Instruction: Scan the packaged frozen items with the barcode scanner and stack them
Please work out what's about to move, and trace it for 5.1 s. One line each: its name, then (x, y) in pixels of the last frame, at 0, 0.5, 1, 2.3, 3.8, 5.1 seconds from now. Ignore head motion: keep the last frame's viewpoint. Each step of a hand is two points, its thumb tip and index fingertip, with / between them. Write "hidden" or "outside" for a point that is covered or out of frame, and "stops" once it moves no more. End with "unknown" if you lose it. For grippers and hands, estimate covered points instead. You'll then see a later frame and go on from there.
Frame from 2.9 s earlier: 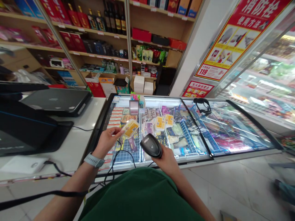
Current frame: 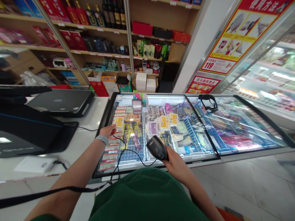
black barcode scanner: (156, 148) (164, 150) (168, 149) (169, 148) (161, 149) (161, 150)
purple-label clear packet: (153, 128) (153, 128) (153, 128) (151, 129) (145, 131) hidden
right hand: (164, 159)/(161, 154) (170, 160)/(167, 156) (172, 161)/(170, 155) (174, 160)/(173, 154) (168, 161)/(164, 153) (170, 162)/(164, 153)

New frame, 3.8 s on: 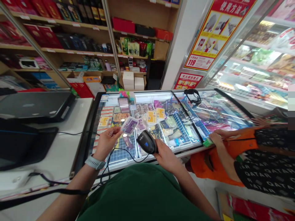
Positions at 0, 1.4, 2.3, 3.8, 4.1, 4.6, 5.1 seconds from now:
purple-label clear packet: (130, 126) hidden (102, 122) stops
purple-label clear packet: (141, 125) (141, 125) (141, 125) (128, 125) (130, 125) stops

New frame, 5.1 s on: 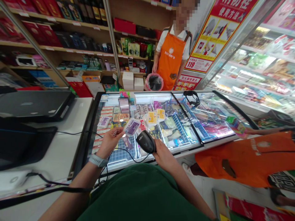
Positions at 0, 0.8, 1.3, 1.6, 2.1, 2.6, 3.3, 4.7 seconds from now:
black barcode scanner: (146, 142) (148, 142) (147, 142) (150, 140) (155, 138) (160, 138) (158, 137) (146, 137)
purple-label clear packet: (132, 127) (102, 121) stops
red-label clear packet: (142, 126) (142, 126) (142, 126) (142, 126) (142, 126) (142, 126) (141, 127) (130, 123)
left hand: (127, 132)/(125, 130) (97, 122)/(97, 123) unknown

